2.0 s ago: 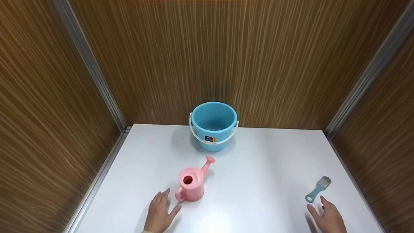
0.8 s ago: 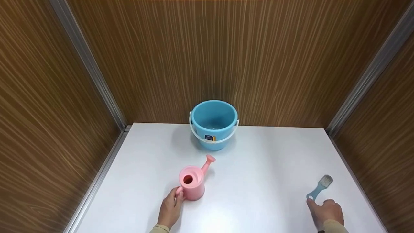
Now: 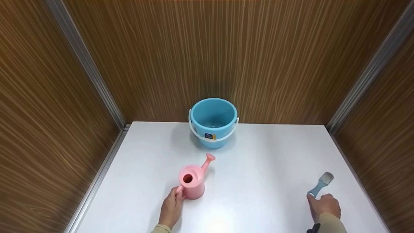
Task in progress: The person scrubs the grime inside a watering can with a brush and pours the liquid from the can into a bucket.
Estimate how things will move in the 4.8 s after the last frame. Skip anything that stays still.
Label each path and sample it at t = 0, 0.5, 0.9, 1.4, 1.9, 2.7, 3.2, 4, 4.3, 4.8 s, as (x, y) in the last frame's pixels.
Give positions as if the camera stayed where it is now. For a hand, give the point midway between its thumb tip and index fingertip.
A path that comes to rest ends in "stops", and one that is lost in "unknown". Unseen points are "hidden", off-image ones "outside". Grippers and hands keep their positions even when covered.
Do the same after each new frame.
pink watering can: (192, 182) (192, 182) (192, 182) (196, 181) (201, 180) (212, 180) (219, 181) (223, 181) stops
blue scrub brush: (321, 185) (322, 185) (319, 183) (318, 183) (317, 182) (312, 166) (296, 154) (272, 151) (267, 152) (259, 153)
right hand: (317, 196) (320, 198) (320, 198) (320, 196) (327, 195) (321, 178) (309, 169) (292, 162) (288, 160) (282, 156)

